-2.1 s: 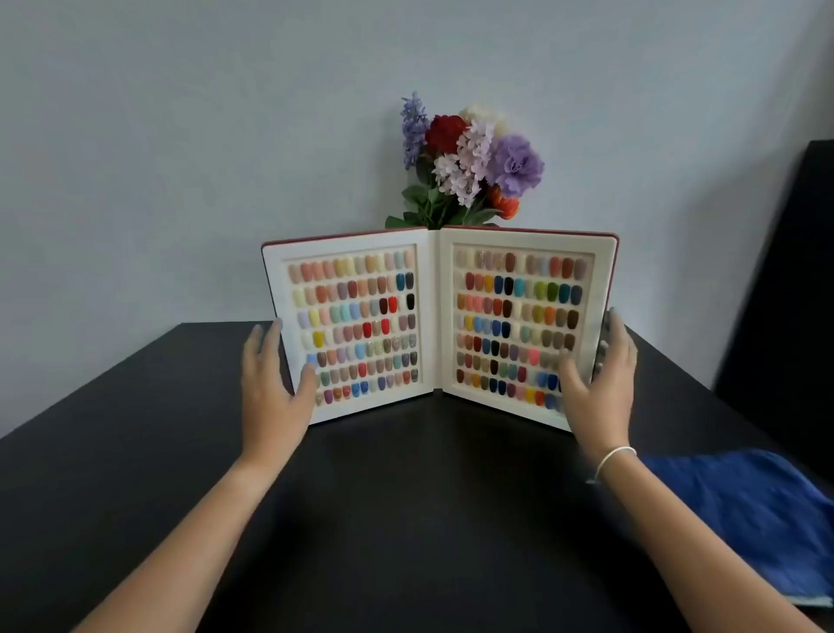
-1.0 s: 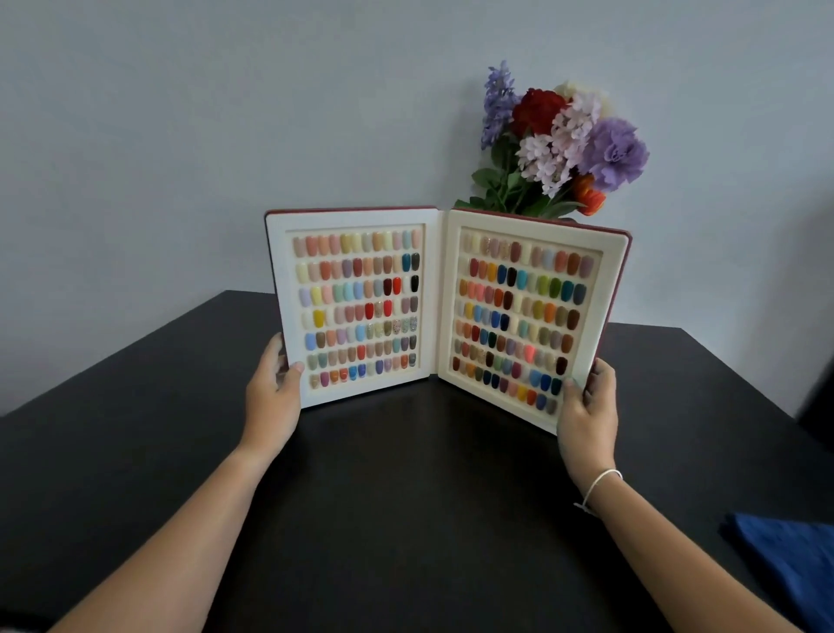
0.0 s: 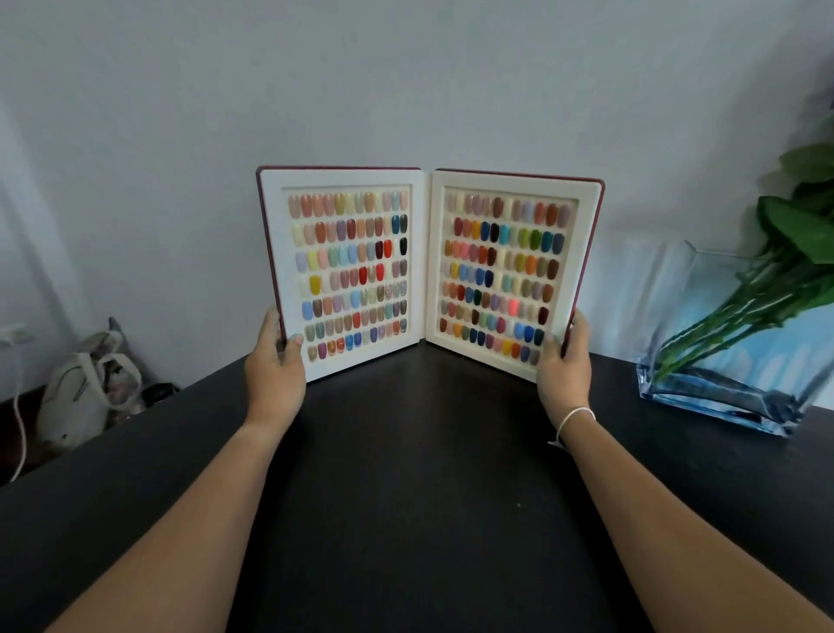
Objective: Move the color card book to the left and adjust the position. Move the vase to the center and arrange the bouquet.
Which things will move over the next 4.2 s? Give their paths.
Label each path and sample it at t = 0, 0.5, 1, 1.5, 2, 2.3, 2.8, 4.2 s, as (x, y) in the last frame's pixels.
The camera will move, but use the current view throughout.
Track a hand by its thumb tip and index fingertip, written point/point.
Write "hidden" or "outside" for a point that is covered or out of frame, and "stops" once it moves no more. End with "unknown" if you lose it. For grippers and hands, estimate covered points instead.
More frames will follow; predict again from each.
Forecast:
bouquet of mixed flowers: (798, 235) (798, 235) (798, 235) (798, 235) (798, 235) (798, 235) (798, 235) outside
left hand: (300, 334)/(293, 300) (301, 329)/(292, 295) (300, 329)/(291, 296) (297, 329)/(285, 295) (296, 330)/(280, 297) (285, 335)/(262, 298) (457, 321)/(445, 271) (757, 185)/(749, 181)
right hand: (547, 335)/(561, 305) (539, 333)/(561, 288) (535, 335)/(553, 296) (532, 335)/(550, 299) (534, 335)/(556, 301) (547, 352)/(575, 313) outside outside

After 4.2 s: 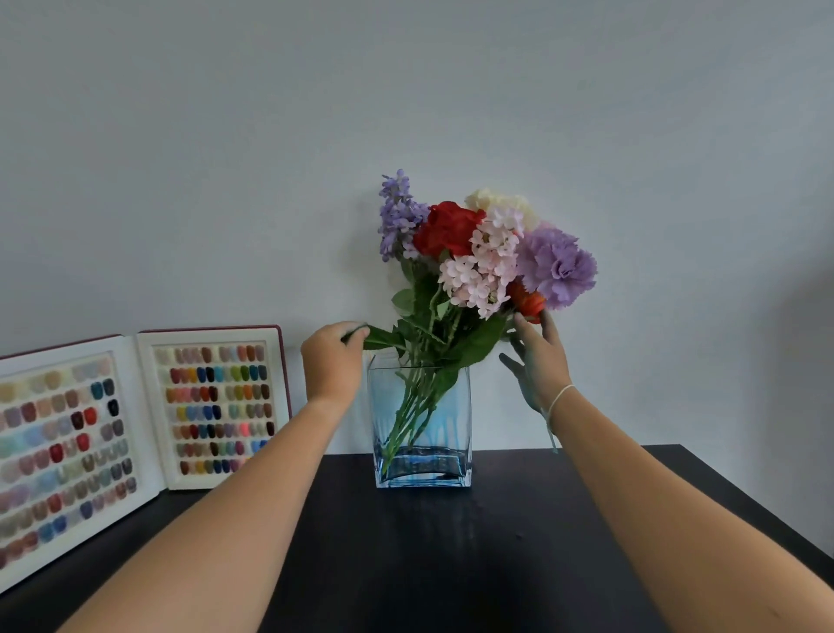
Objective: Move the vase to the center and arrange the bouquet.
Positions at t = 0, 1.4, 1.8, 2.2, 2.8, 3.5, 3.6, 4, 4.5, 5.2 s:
bouquet of mixed flowers: (476, 268) (431, 287) (430, 291) (434, 289) (448, 281) (445, 284) (445, 283) (442, 282) (441, 281) (433, 286)
left hand: (364, 329)/(366, 324) (327, 328)/(328, 322) (334, 342)/(332, 334) (360, 350)/(362, 345) (437, 315)/(420, 305) (413, 320)/(420, 332) (415, 317)/(420, 323) (410, 323)/(408, 319) (410, 325)/(418, 331) (419, 357)/(418, 339)
right hand: (513, 316)/(526, 299) (417, 339)/(408, 331) (461, 336)/(455, 343) (513, 350)/(503, 351) (491, 335)/(481, 325) (491, 324)/(487, 327) (493, 328)/(488, 335) (488, 336)/(479, 341) (497, 329)/(492, 330) (490, 353)/(487, 338)

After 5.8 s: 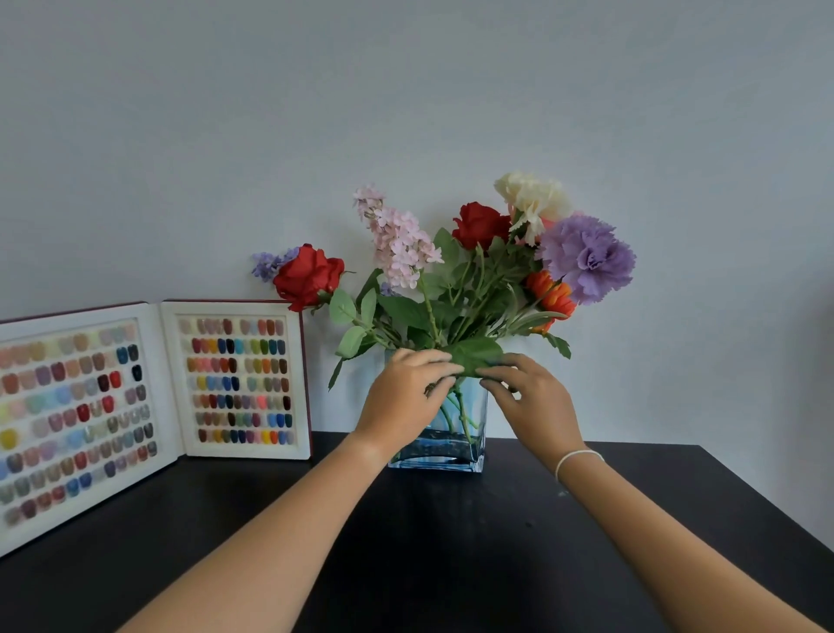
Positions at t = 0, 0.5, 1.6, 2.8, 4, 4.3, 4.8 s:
left hand: (449, 373)/(460, 361) (351, 356)/(341, 333) (344, 303)/(349, 291) (360, 289)/(360, 286) (362, 353)/(364, 336) (353, 371)/(350, 348) (367, 438)/(362, 425)
right hand: (483, 380)/(476, 374) (478, 366)/(470, 360) (487, 358)/(479, 351) (479, 366)/(469, 359) (480, 369)/(471, 360) (492, 383)/(488, 359) (498, 453)/(501, 430)

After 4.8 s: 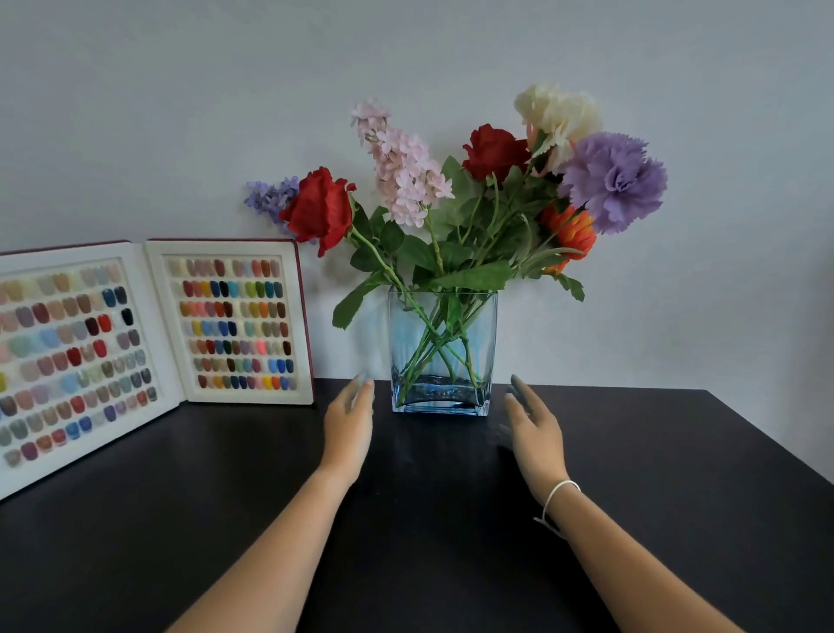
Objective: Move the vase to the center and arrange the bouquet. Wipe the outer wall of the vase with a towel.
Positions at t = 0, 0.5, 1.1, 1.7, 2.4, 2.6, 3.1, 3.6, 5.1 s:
rectangular glass vase: (443, 352) (444, 352) (447, 364) (447, 368) (447, 368) (447, 368) (447, 368) (447, 368) (448, 320)
blue towel: hidden hidden hidden outside outside outside outside (670, 598) (442, 385)
left hand: (370, 382)/(365, 370) (384, 367)/(395, 366) (391, 398)/(399, 392) (390, 449)/(402, 432) outside/(771, 614) outside outside (706, 608)/(719, 622) (417, 338)/(380, 317)
right hand: (505, 397)/(509, 375) (498, 378)/(492, 367) (528, 373)/(497, 370) (556, 422)/(525, 410) outside outside outside outside (479, 337)/(500, 352)

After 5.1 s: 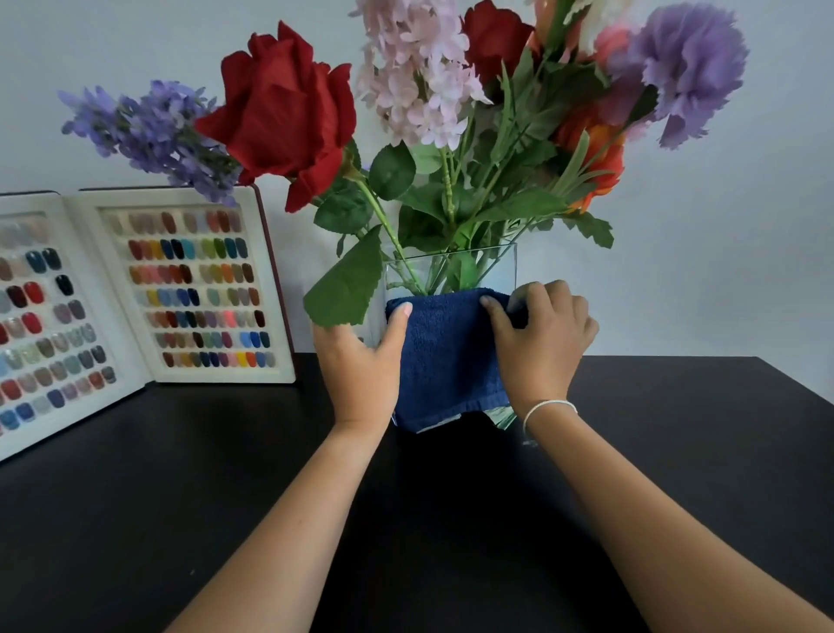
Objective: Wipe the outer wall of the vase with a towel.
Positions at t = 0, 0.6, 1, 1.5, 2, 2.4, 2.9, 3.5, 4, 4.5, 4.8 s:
rectangular glass vase: (447, 277) (449, 282) (448, 282) (440, 296) (436, 326) (439, 323) (432, 326) (449, 325) stops
blue towel: (447, 358) (450, 362) (458, 356) (466, 356) (483, 324) (456, 321) (451, 329) (424, 331) (432, 333) (417, 341) (422, 341)
left hand: (407, 300)/(360, 274) (410, 307)/(389, 296) (394, 308)/(379, 282) (358, 337)/(377, 314) (362, 341)/(381, 318) (359, 339)/(379, 317) (371, 346)/(382, 322) (387, 345)/(387, 321) (379, 345)/(383, 319) (378, 345)/(385, 327) (377, 346)/(382, 320)
right hand: (486, 297)/(513, 315) (496, 329)/(508, 316) (420, 343)/(495, 301) (432, 332)/(496, 296) (477, 307)/(500, 258) (429, 347)/(433, 283) (444, 337)/(436, 281) (418, 328)/(405, 284) (433, 329)/(420, 282) (403, 334)/(415, 284) (427, 333)/(422, 283)

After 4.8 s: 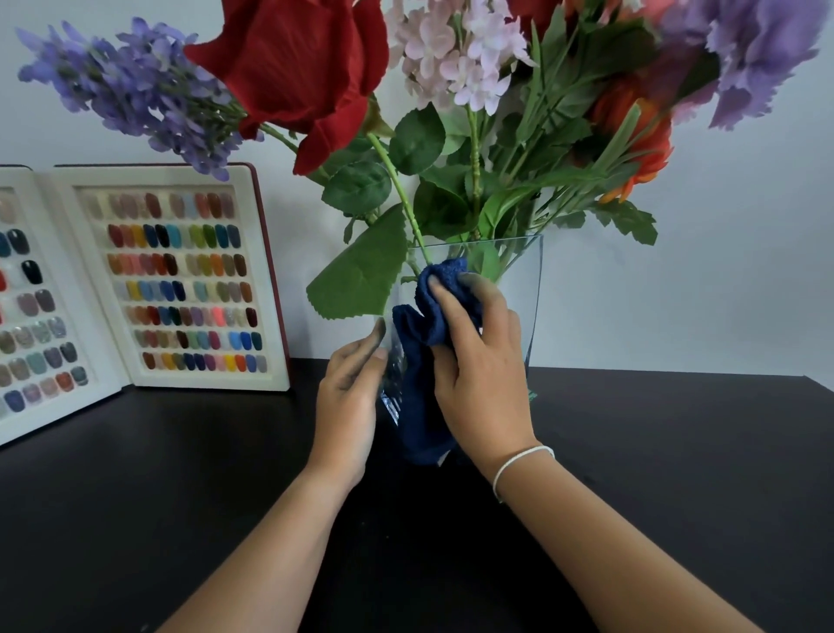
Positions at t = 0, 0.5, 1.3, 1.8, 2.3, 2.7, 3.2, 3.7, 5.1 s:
blue towel: (427, 350) (506, 344) (572, 424) (540, 426) (532, 441) (498, 445) (434, 448) (526, 435) (478, 443)
left hand: (381, 351)/(389, 322) (404, 355)/(398, 324) (403, 348)/(389, 317) stops
right hand: (441, 336)/(437, 278) (527, 314)/(523, 261) (584, 369)/(566, 355) (533, 396)/(511, 383) (523, 396)/(521, 377) (496, 405)/(488, 394) (426, 427)/(426, 402) (524, 404)/(512, 388) (482, 429)/(464, 394)

